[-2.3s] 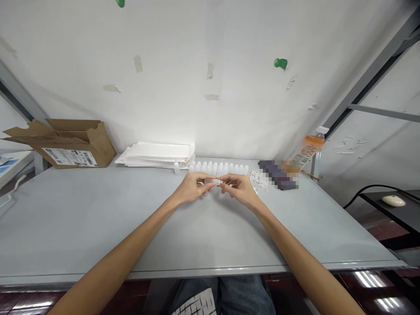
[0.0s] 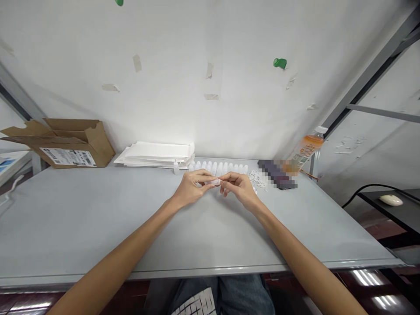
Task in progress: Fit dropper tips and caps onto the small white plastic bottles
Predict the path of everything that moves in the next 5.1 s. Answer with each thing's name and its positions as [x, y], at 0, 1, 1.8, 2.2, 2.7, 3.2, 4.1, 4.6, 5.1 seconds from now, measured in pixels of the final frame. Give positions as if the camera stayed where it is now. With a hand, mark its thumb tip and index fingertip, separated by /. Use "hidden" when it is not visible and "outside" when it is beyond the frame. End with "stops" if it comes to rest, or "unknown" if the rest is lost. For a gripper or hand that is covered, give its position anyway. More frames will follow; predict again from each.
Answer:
thin white plastic tether with tip cover: [220, 182] [220, 181] [223, 175] [219, 185] [221, 185] [228, 192] [222, 189] stops
white dropper cap: hidden hidden hidden hidden [241, 183] [223, 182] [220, 185] stops
right hand: [219, 182]/[217, 183] [220, 182]/[219, 182] [247, 166]/[246, 168] [242, 185]/[243, 188] [241, 183]/[244, 189] [227, 175]/[228, 181] [220, 188]/[219, 186] [220, 187]/[216, 185] [220, 183]/[216, 185]

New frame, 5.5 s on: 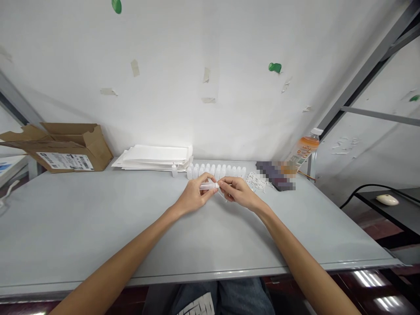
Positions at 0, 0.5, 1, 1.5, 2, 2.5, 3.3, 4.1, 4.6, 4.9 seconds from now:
thin white plastic tether with tip cover: [222, 194] [222, 195] [222, 196] [222, 196] [221, 198] [221, 199] [220, 194] [220, 195] [219, 188] [215, 184]
left hand: [218, 190]/[215, 185] [218, 189]/[216, 185] [217, 187]/[214, 184] [218, 189]/[215, 186] [217, 188]/[215, 186] [218, 189]/[215, 183] [216, 185]/[220, 180] [217, 183]/[219, 182] [217, 182]/[219, 186] [215, 178]/[212, 193]
right hand: [218, 182]/[224, 193] [218, 180]/[220, 191] [217, 184]/[215, 186] [217, 181]/[222, 195] [216, 184]/[218, 193] [216, 183]/[218, 192] [221, 177]/[225, 192] stops

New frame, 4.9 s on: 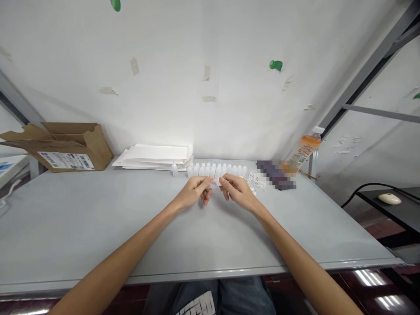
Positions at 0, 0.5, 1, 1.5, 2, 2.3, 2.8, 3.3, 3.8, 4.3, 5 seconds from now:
thin white plastic tether with tip cover: [215, 183] [215, 183] [216, 186] [217, 188] [218, 191] [219, 194] hidden hidden hidden hidden hidden
left hand: [215, 177]/[212, 192] [215, 178]/[209, 192] [217, 180]/[212, 192] [218, 183]/[220, 188] [217, 184]/[220, 181] [218, 184]/[218, 180] [215, 178]/[217, 175] [217, 183]/[210, 170] [217, 184]/[210, 173] [218, 183]/[219, 186] [218, 184]/[217, 186]
right hand: [220, 178]/[223, 191] [220, 179]/[225, 192] [219, 179]/[225, 192] [219, 179]/[223, 192] [219, 179]/[224, 192] [219, 180]/[219, 188] [219, 181]/[216, 180] stops

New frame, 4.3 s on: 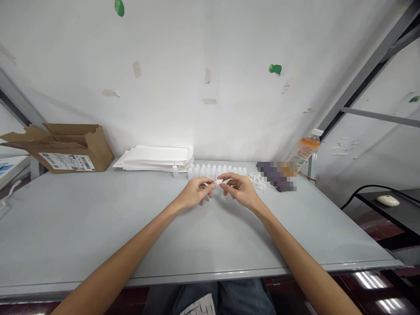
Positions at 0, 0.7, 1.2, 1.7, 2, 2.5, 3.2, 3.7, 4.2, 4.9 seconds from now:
small white plastic bottle: [211, 184] [211, 184] [206, 180] [204, 178] [202, 179] [201, 178] [203, 178] [205, 183] [206, 186] [206, 188]
white dropper cap: [219, 182] [219, 182] [213, 177] [210, 174] [208, 174] [207, 174] [207, 176] [212, 179] [212, 182] [212, 186]
left hand: [219, 184]/[220, 187] [219, 186]/[218, 187] [214, 182]/[209, 178] [212, 182]/[209, 172] [208, 180]/[208, 173] [207, 179]/[207, 173] [210, 181]/[208, 176] [213, 178]/[214, 186] [214, 182]/[215, 189] [214, 187]/[215, 189]
right hand: [220, 183]/[218, 181] [220, 184]/[217, 181] [229, 172]/[221, 175] [217, 189]/[216, 185] [220, 186]/[218, 183] [219, 184]/[217, 184] [222, 180]/[220, 180] [223, 179]/[223, 176] [221, 181]/[220, 179] [219, 185]/[218, 184]

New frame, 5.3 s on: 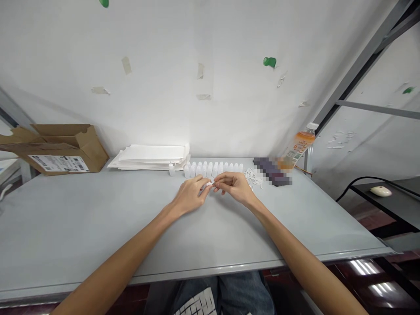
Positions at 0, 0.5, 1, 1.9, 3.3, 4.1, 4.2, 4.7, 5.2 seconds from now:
small white plastic bottle: [203, 188] [204, 190] [205, 190] [202, 184] [160, 174] [164, 171] [164, 170] hidden hidden
white dropper cap: [209, 184] [209, 186] [211, 188] [209, 178] [160, 169] [163, 166] [164, 166] hidden hidden
small white plastic bottle: hidden hidden hidden hidden hidden hidden hidden [225, 172] [223, 180]
left hand: [210, 185]/[212, 187] [210, 187]/[212, 190] [211, 188]/[212, 193] [208, 181]/[211, 180] [166, 176]/[163, 169] [169, 176]/[163, 164] [165, 176]/[159, 162] [167, 168]/[166, 166] [169, 169]/[168, 168]
right hand: [215, 184]/[214, 183] [214, 186]/[216, 185] [214, 187]/[217, 187] [217, 177]/[215, 180] [223, 176]/[222, 180] [231, 171]/[228, 175] [234, 170]/[230, 171] [226, 172]/[221, 164] [223, 176]/[224, 172]

